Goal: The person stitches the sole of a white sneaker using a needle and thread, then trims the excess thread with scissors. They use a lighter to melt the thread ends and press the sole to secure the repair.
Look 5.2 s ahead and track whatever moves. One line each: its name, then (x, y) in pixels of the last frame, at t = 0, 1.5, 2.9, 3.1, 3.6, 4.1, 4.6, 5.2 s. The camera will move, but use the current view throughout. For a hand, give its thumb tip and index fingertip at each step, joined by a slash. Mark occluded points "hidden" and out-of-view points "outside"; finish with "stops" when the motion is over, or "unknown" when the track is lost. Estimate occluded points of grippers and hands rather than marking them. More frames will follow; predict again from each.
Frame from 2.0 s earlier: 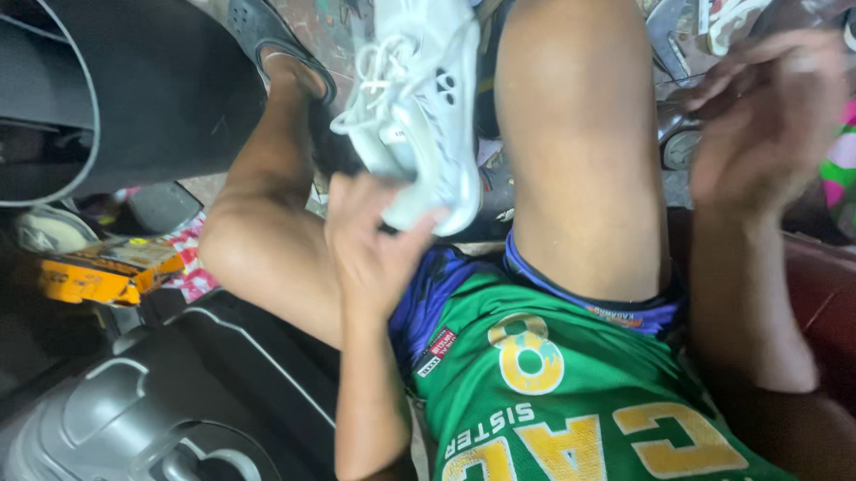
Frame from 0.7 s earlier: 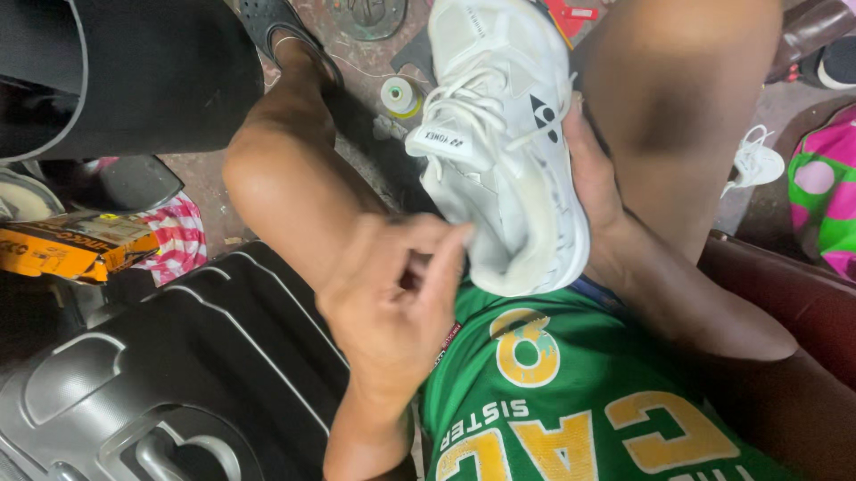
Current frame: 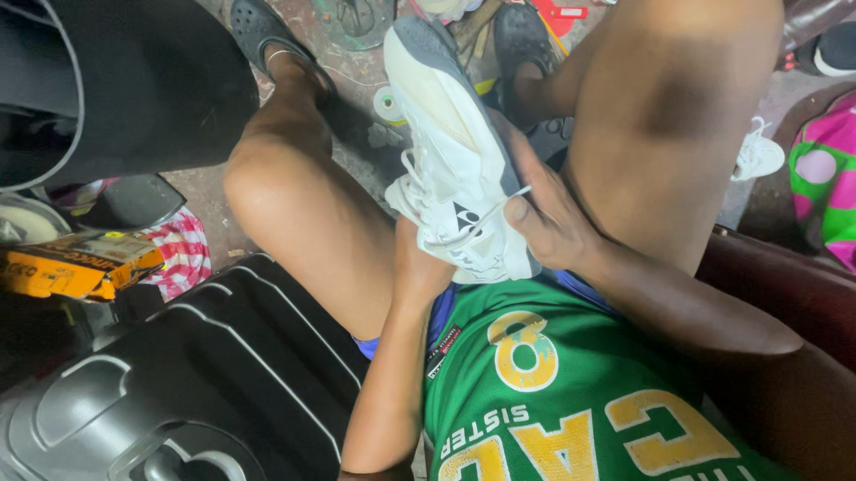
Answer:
white sneaker with dark gray sole: (457, 158) (480, 179) (496, 180) (501, 208) (478, 249) (424, 257) (436, 243) (448, 241)
left hand: (479, 224)/(465, 191) (474, 219)/(478, 211) (418, 257)/(473, 190) (445, 314)/(470, 240) (399, 325)/(426, 232) (474, 329)/(474, 299) (503, 312)/(474, 267) (463, 248)/(448, 206)

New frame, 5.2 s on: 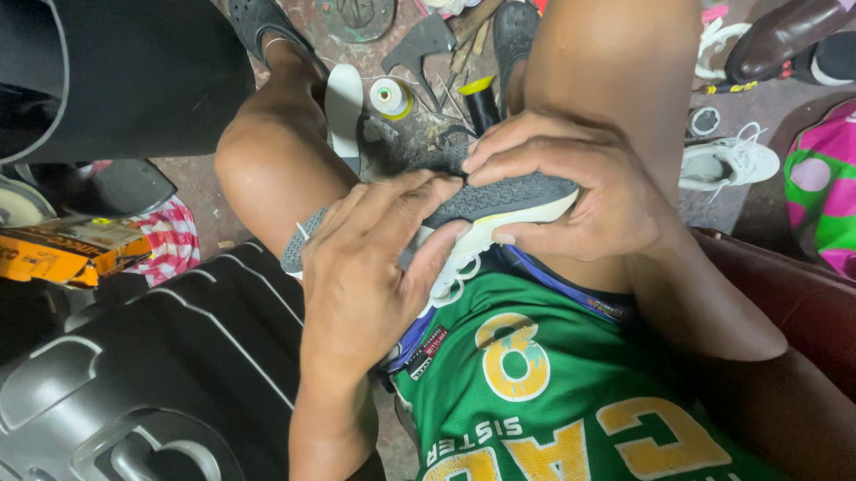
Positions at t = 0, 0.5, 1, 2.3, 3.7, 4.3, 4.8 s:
white sneaker with dark gray sole: (439, 227) (448, 216) (449, 212) (452, 212) (450, 219) (448, 217) (445, 212)
left hand: (455, 234)/(439, 189) (465, 217)/(455, 173) (492, 210)/(465, 164) (503, 175)/(481, 159) (509, 195)/(506, 156) (512, 194)/(508, 147) (506, 182)/(498, 148)
right hand: (500, 232)/(482, 176) (507, 211)/(487, 161) (500, 213)/(488, 154) (523, 175)/(511, 155) (512, 212)/(524, 147) (520, 183)/(522, 151) (512, 192)/(531, 155)

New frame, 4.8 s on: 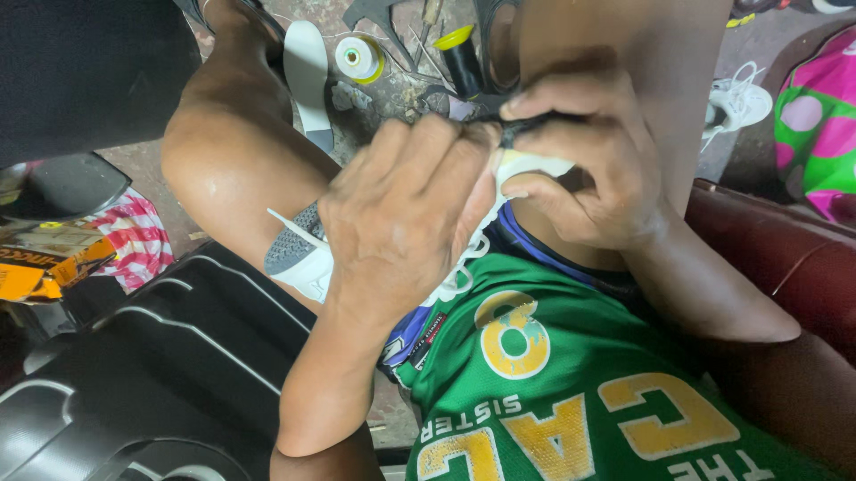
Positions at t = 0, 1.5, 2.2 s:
left hand: (497, 172)/(487, 134) (496, 162)/(493, 124) (485, 141)/(479, 109)
right hand: (502, 179)/(522, 138) (506, 167)/(510, 150) (501, 145)/(518, 106)

